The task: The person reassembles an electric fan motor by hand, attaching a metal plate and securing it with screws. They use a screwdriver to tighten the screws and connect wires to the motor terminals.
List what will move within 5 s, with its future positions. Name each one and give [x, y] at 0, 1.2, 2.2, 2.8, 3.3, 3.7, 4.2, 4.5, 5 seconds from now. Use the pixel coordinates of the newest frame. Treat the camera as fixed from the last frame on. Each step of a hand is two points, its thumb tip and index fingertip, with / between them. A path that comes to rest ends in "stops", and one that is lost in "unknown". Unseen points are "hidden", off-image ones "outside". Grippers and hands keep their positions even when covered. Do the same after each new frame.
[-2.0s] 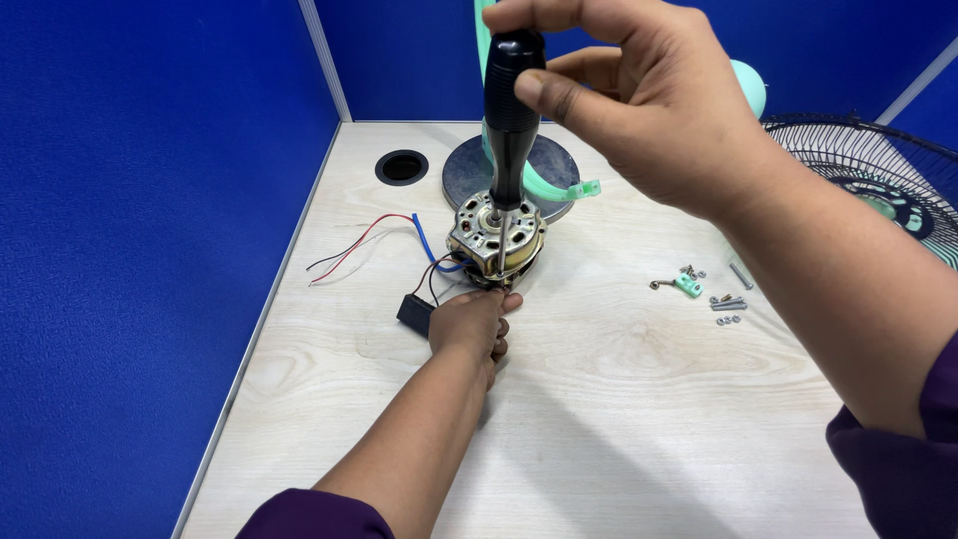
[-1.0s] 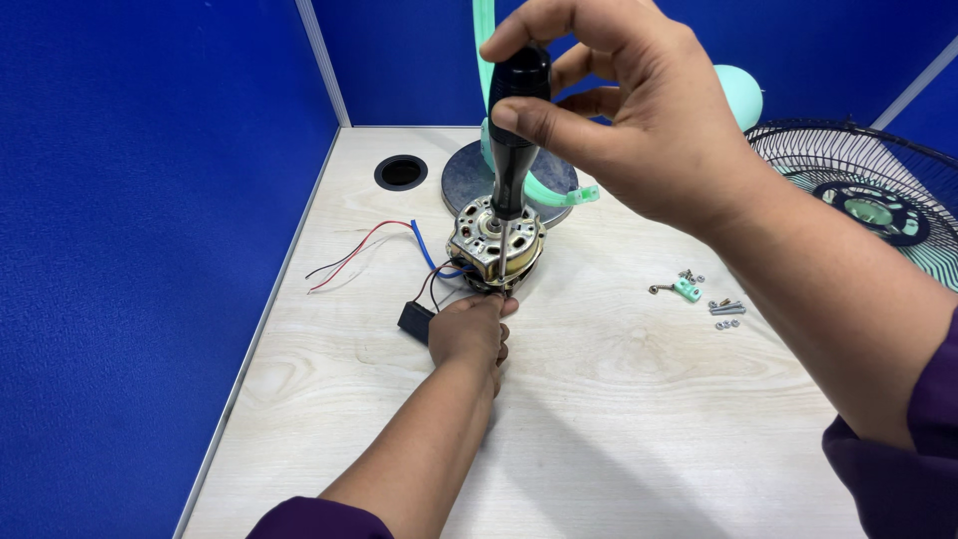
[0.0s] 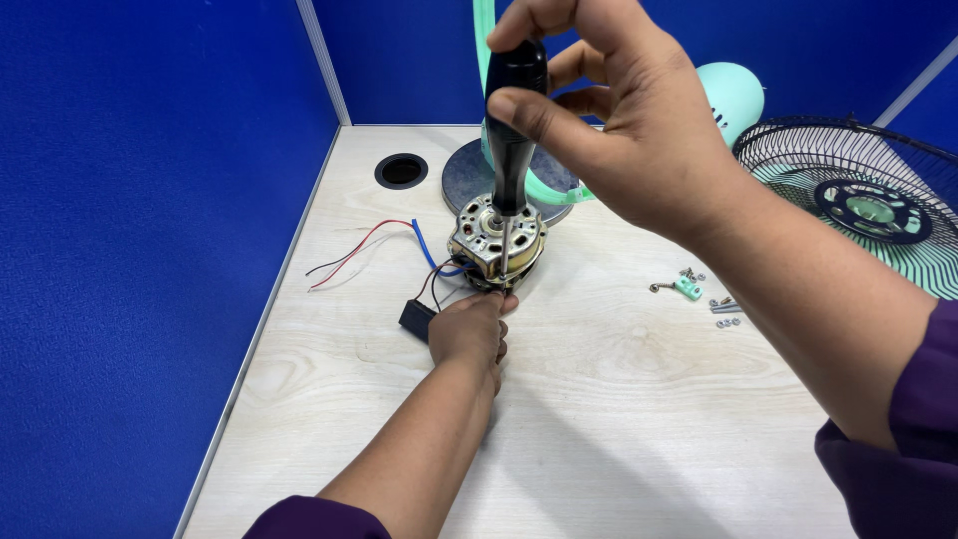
right hand: [496, 106]/[505, 37] [522, 81]/[505, 28] [495, 100]/[534, 45] [536, 61]/[515, 30] [555, 54]/[519, 17] [532, 64]/[501, 34] [526, 67]/[502, 35] [511, 78]/[517, 50] [517, 93]/[503, 39]

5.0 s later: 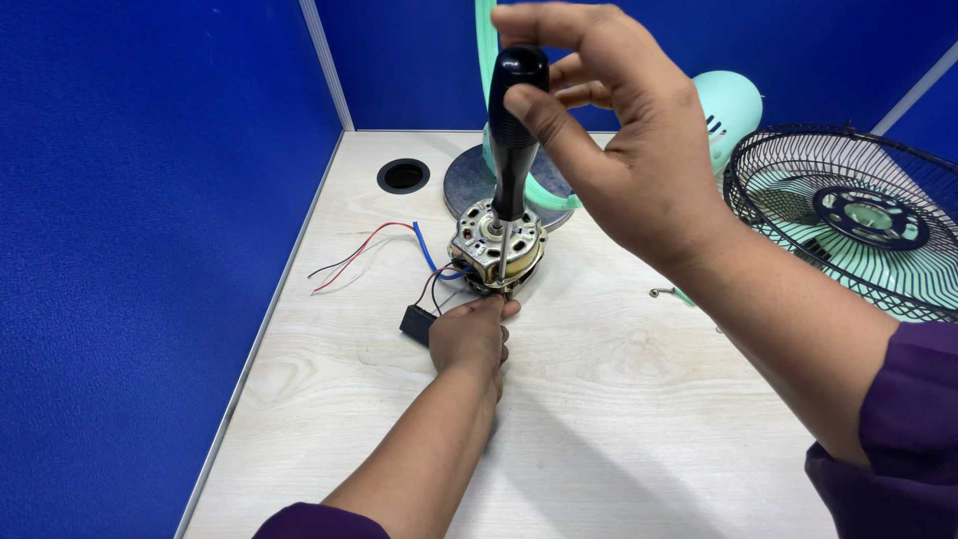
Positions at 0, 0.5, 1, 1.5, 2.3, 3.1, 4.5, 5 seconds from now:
right hand: [518, 100]/[505, 48] [481, 129]/[478, 73] [467, 133]/[454, 74] [469, 145]/[471, 59] [508, 120]/[496, 65] [504, 106]/[486, 57] [487, 125]/[468, 68] [505, 106]/[499, 54]

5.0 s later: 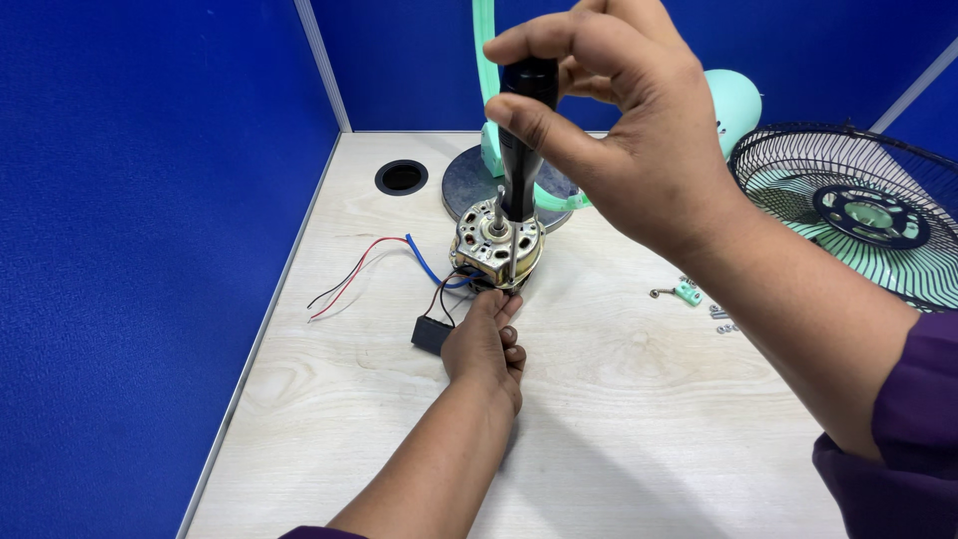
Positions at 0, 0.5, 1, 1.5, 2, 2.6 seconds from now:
right hand: [506, 109]/[500, 58] [517, 88]/[503, 50] [519, 88]/[513, 47] [518, 79]/[512, 49] [537, 82]/[512, 56] [545, 71]/[534, 37]

